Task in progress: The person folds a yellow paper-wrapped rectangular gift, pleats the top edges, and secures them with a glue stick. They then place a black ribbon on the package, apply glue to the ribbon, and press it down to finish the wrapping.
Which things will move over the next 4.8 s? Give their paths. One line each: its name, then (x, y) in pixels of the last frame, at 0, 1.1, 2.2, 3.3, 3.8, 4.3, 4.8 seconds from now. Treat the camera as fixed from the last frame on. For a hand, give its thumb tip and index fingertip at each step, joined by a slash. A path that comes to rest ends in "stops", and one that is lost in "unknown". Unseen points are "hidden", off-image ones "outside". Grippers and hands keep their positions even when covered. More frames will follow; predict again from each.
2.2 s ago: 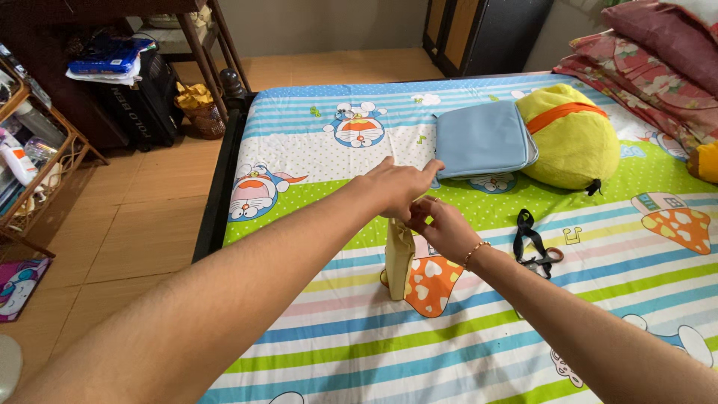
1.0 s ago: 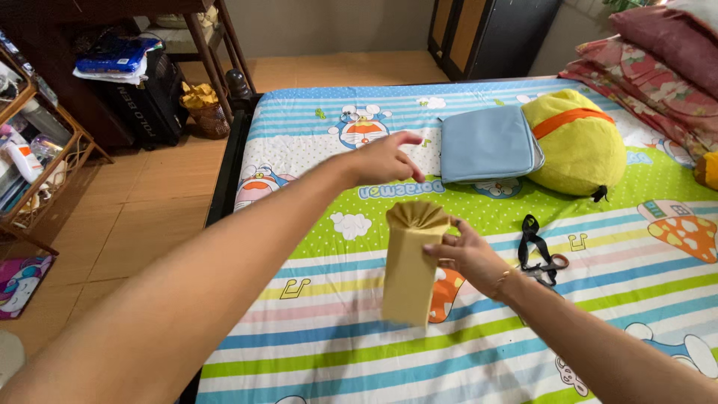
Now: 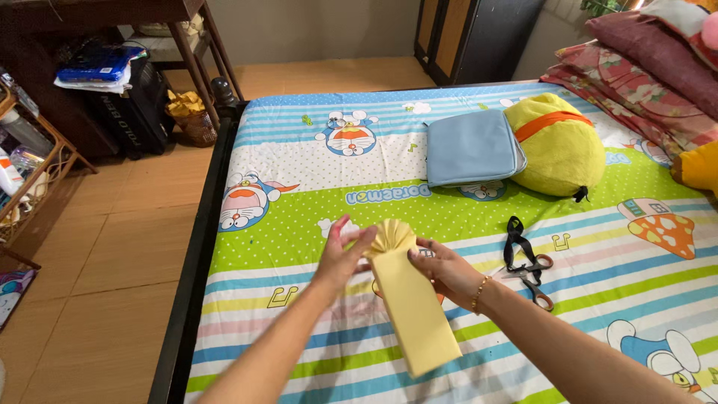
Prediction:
yellow paper-wrapped gift: (412, 301) (371, 239) (398, 268) (402, 280) (400, 273) stops
black ribbon: (516, 241) (516, 241) (516, 241) (475, 244) (444, 214) (388, 221) (389, 241)
glue stick: hidden (499, 309) (499, 309) (499, 309) (499, 309) (499, 304) (457, 260)
left hand: (370, 233)/(348, 220) (385, 260)/(375, 253) (403, 311)/(406, 282) (390, 248)/(383, 250) (422, 239)/(414, 237) (375, 212)/(374, 220) (384, 233)/(377, 236)
right hand: (412, 253)/(405, 241) (418, 271)/(409, 274) (465, 272)/(468, 269) (479, 257)/(477, 246) (446, 240)/(453, 220) (478, 298)/(503, 286) (471, 263)/(461, 267)

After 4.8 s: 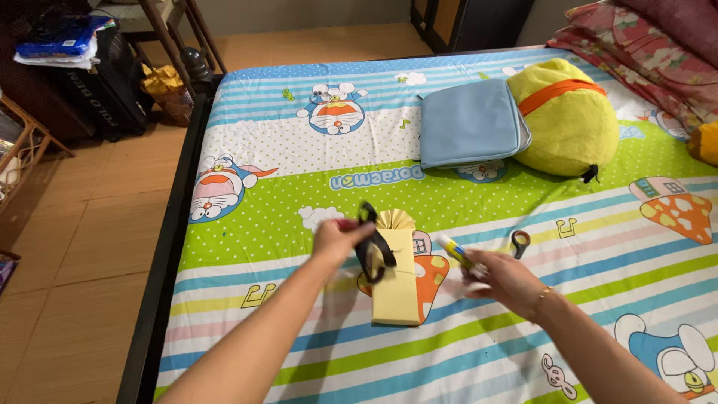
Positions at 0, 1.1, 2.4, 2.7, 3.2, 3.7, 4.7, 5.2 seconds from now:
black ribbon: (372, 244) (388, 260) (388, 263) (388, 264) stops
glue stick: (458, 254) (401, 260) (396, 265) (396, 256) (391, 259) stops
left hand: (374, 224)/(367, 226) (394, 298)/(390, 263) (395, 301)/(390, 261) (395, 301)/(389, 263) (394, 301)/(387, 262) stops
right hand: (473, 253)/(462, 258) (396, 269)/(396, 263) (391, 273)/(397, 269) (390, 264)/(397, 258) (385, 268)/(390, 263) (385, 273)/(391, 267) (402, 275)/(392, 263) (403, 269)/(395, 258)

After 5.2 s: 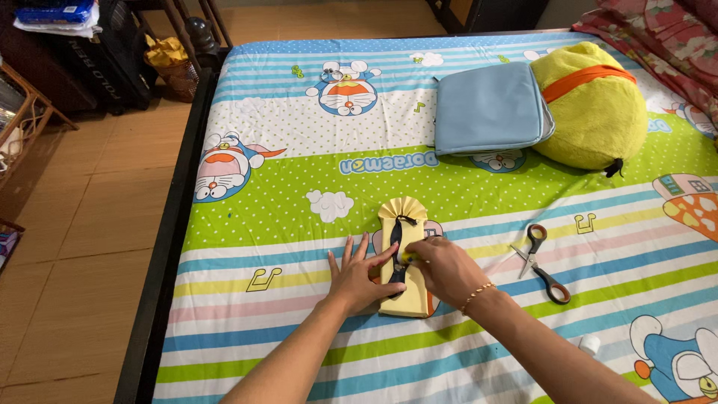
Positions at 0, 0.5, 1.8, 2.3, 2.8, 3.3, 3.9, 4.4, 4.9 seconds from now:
black ribbon: (398, 260) (405, 277) stops
glue stick: (409, 257) (411, 214) (404, 215) (398, 216) (399, 212) (396, 209) (398, 208) (401, 205) (451, 209)
left hand: (408, 294)/(398, 247) (380, 260)/(384, 238) (391, 253)/(383, 225) (392, 252)/(384, 228) (392, 252)/(383, 230) (392, 251)/(383, 228) (393, 252)/(380, 234) (392, 252)/(381, 232) (389, 252)/(376, 229)
right hand: (416, 261)/(409, 249) (401, 217)/(408, 214) (395, 223)/(402, 217) (392, 226)/(401, 223) (394, 223)/(402, 222) (391, 219)/(401, 217) (392, 219)/(402, 215) (392, 218)/(401, 214) (452, 212)/(449, 203)

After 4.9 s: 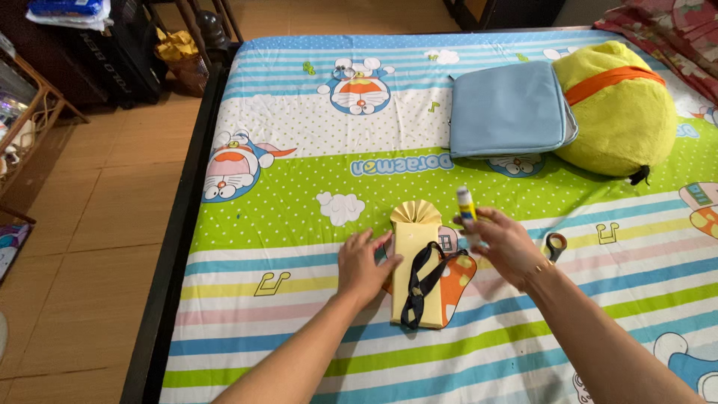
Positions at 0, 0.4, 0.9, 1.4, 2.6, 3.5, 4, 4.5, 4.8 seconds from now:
black ribbon: (420, 286) (421, 285) (434, 262) (416, 234) (415, 245) (414, 246) (409, 249) (410, 253) (414, 257)
glue stick: (469, 217) (550, 220) (537, 277) hidden (543, 280) stops
left hand: (401, 259)/(388, 234) (405, 286)/(421, 277) (425, 278)/(424, 273) (414, 229)/(410, 234) (409, 250)/(402, 251) (391, 262)/(410, 235) (393, 259)/(417, 230) (386, 261)/(417, 221) (383, 255)/(417, 217)
right hand: (469, 220)/(465, 210) (555, 229)/(542, 220) (517, 272)/(544, 245) (432, 210)/(424, 218) (412, 238)/(430, 221) (417, 233)/(439, 217) (418, 255)/(421, 240) (424, 300)/(435, 291) (439, 313)/(456, 312)

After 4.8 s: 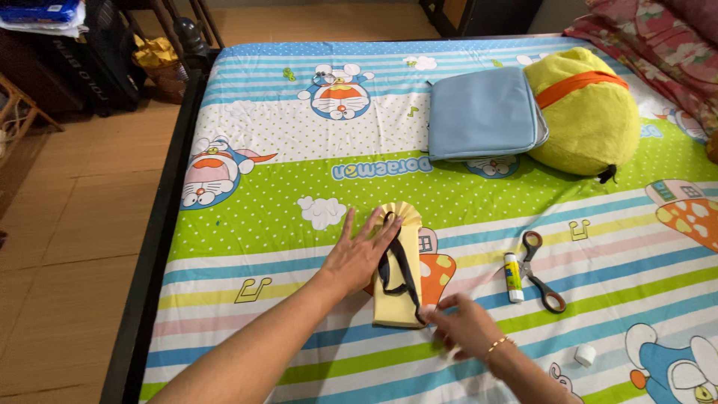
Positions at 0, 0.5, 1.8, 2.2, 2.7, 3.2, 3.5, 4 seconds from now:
yellow paper-wrapped gift: (397, 267) (397, 267) (402, 236) (410, 191) (437, 157) (413, 180) stops
black ribbon: (396, 258) (388, 266) (400, 230) (408, 186) (427, 152) (406, 176) (409, 171) (407, 170)
left hand: (365, 258)/(397, 219) (373, 250)/(388, 240) (398, 213)/(393, 219) (392, 191)/(402, 199) (398, 166)/(399, 147) (383, 196)/(388, 191) (400, 213)/(389, 184) (401, 229)/(388, 177)
right hand: (421, 312)/(438, 311) (426, 272)/(428, 275) (421, 243)/(419, 237) (433, 209)/(434, 193) (439, 204)/(450, 176) (425, 228)/(431, 201) (431, 224)/(432, 200) (434, 221)/(435, 197)

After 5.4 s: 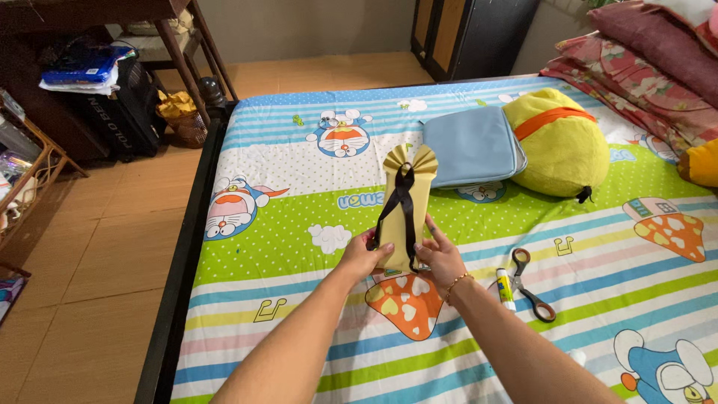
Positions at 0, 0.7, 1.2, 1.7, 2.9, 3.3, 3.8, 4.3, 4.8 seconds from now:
yellow paper-wrapped gift: (404, 210) (423, 208) (420, 213) (423, 210) (408, 196) (408, 182) stops
black ribbon: (399, 206) (419, 202) (431, 215) (440, 208) (405, 194) (405, 180) stops
left hand: (392, 247)/(389, 236) (408, 247)/(401, 229) (407, 237)/(403, 212) (415, 238)/(411, 210) (390, 216)/(384, 178) (390, 200)/(384, 162) stops
right hand: (416, 247)/(427, 217) (436, 213)/(439, 196) (436, 216)/(426, 210) (432, 224)/(423, 220) (421, 204)/(427, 183) (421, 189)/(427, 169) stops

